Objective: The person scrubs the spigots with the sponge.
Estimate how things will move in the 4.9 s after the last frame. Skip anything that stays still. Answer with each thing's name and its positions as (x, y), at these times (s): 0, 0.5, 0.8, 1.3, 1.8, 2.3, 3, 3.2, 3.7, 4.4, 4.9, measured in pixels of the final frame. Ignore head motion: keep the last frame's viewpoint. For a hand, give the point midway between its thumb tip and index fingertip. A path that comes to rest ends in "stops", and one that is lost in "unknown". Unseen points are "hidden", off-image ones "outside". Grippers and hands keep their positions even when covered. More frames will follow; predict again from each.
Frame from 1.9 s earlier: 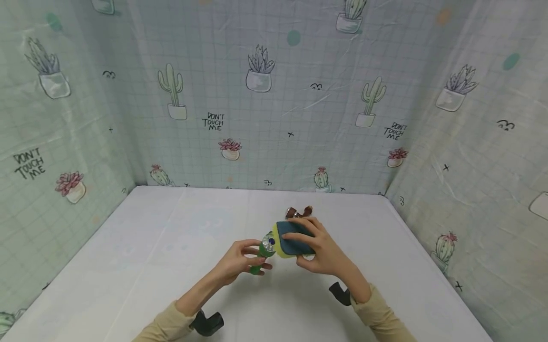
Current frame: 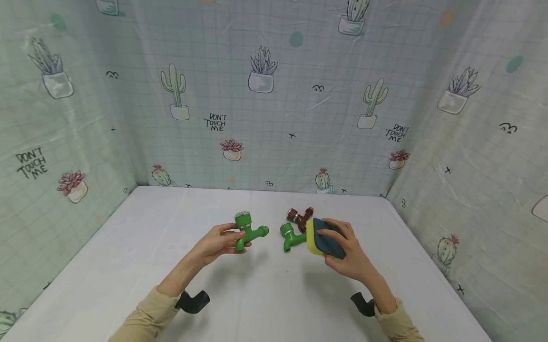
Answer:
green spigot: (292, 238) (292, 238) (292, 238) (292, 238) (292, 238) (292, 238) (292, 238) (292, 238) (300, 238) (299, 237) (285, 229)
left hand: (242, 232) (242, 225) (245, 225) (241, 228) (236, 230) (227, 229) (265, 219) (279, 222) (298, 235) (295, 241) (286, 233)

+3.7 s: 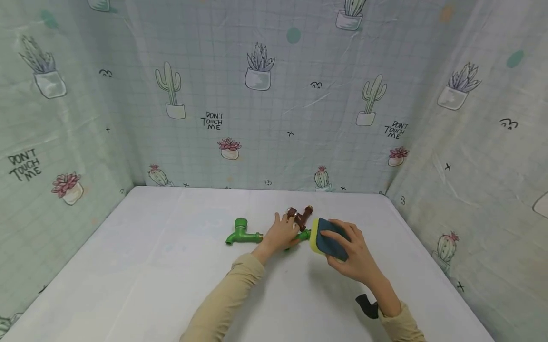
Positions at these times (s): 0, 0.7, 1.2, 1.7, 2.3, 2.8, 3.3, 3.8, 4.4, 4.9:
blue and yellow sponge: (330, 239) (333, 240) (329, 240) (302, 239) (304, 244) (319, 239) (332, 239) (338, 240) (339, 241) (319, 241)
green spigot: (298, 237) (297, 237) (283, 229) (272, 233) (291, 259) (291, 259) (297, 259) (300, 259) (295, 259) (285, 243)
left hand: (297, 233) (294, 240) (284, 233) (269, 231) (252, 238) (281, 245) (303, 250) (306, 254) (303, 250) (285, 232)
right hand: (323, 244) (325, 244) (322, 245) (295, 245) (295, 249) (311, 244) (325, 243) (330, 244) (332, 246) (312, 246)

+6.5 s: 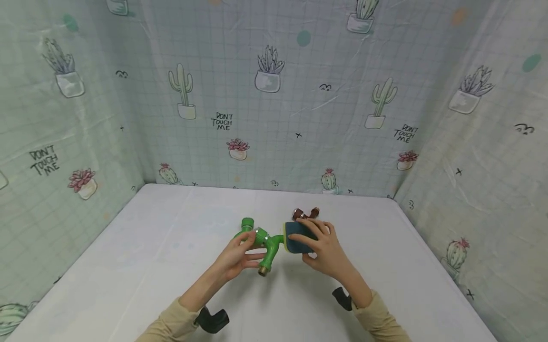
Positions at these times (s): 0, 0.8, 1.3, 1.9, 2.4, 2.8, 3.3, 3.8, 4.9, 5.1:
blue and yellow sponge: (302, 237) (288, 251) (299, 242) (291, 244) (304, 248) (305, 238) (298, 239) (298, 235) (302, 243) (298, 244)
green spigot: (270, 247) (266, 246) (269, 246) (268, 248) (266, 237) (275, 252) (288, 265) (283, 256) (270, 243) (270, 242)
left hand: (256, 234) (258, 234) (255, 235) (259, 238) (254, 233) (271, 248) (282, 258) (275, 257) (268, 249) (267, 247)
right hand: (292, 248) (282, 259) (290, 253) (285, 249) (295, 255) (297, 245) (289, 250) (291, 242) (295, 250) (293, 252)

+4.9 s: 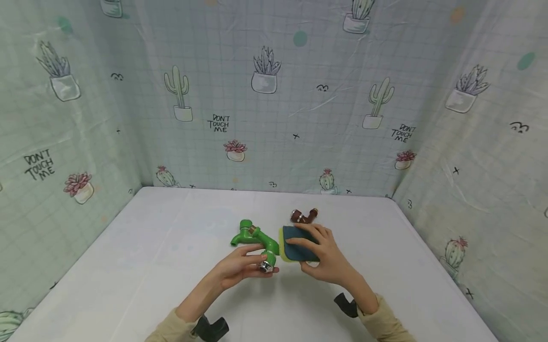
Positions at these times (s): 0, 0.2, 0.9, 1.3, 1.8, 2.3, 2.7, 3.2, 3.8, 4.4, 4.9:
blue and yellow sponge: (300, 245) (296, 246) (308, 234) (308, 238) (302, 241) (301, 237) (298, 251) (297, 249) (300, 252) (289, 258) (295, 252)
green spigot: (268, 246) (268, 244) (267, 244) (267, 245) (273, 253) (274, 257) (280, 272) (280, 276) (273, 251) (265, 243) (268, 239)
left hand: (266, 251) (265, 249) (260, 248) (262, 249) (267, 260) (268, 264) (276, 269) (277, 275) (267, 248) (264, 245) (253, 241)
right hand: (293, 252) (290, 254) (299, 246) (300, 247) (293, 246) (295, 244) (296, 258) (297, 256) (292, 260) (282, 263) (290, 258)

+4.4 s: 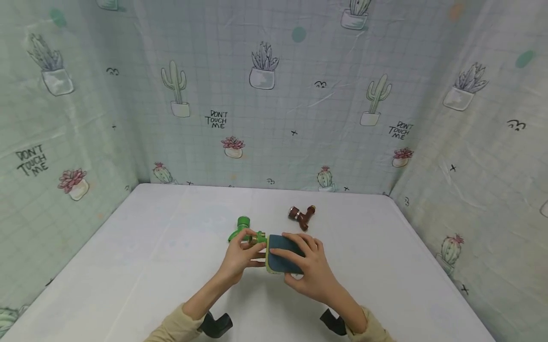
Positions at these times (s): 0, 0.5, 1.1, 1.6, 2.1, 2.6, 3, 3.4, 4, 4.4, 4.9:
blue and yellow sponge: (286, 255) (292, 249) (303, 242) (299, 247) (296, 240) (294, 245) (306, 238) (297, 248) (295, 244) (302, 237) (282, 257)
green spigot: (262, 239) (265, 236) (268, 235) (265, 255) (262, 252) (267, 250) (260, 243) (257, 240) (255, 239) (253, 238) (253, 233)
left hand: (261, 242) (250, 238) (258, 245) (269, 248) (264, 245) (260, 239) (258, 237) (251, 233) (248, 235) (246, 235) (251, 233)
right hand: (279, 260) (286, 254) (295, 249) (290, 254) (289, 245) (289, 254) (295, 247) (289, 257) (286, 257) (290, 253) (277, 266)

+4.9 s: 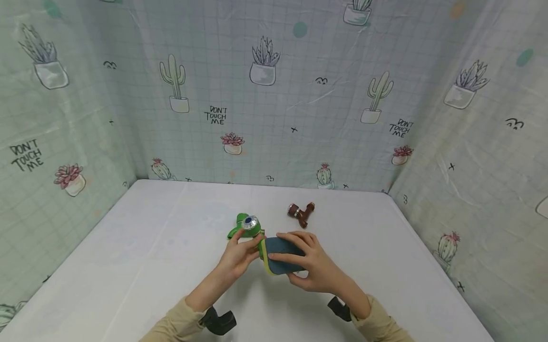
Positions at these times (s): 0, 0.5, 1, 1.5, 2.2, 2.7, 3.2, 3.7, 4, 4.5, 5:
blue and yellow sponge: (283, 256) (284, 258) (285, 231) (292, 234) (287, 236) (288, 237) (290, 236) (296, 237) (299, 233) (303, 232) (299, 244)
green spigot: (253, 231) (258, 231) (270, 257) (270, 258) (265, 258) (262, 259) (272, 261) (260, 245) (260, 239) stops
left hand: (251, 231) (257, 231) (269, 242) (274, 248) (267, 245) (267, 247) (273, 249) (260, 243) (256, 237) (259, 236) (256, 233)
right hand: (278, 264) (279, 268) (280, 243) (288, 244) (280, 247) (286, 242) (285, 246) (289, 246) (290, 240) stops

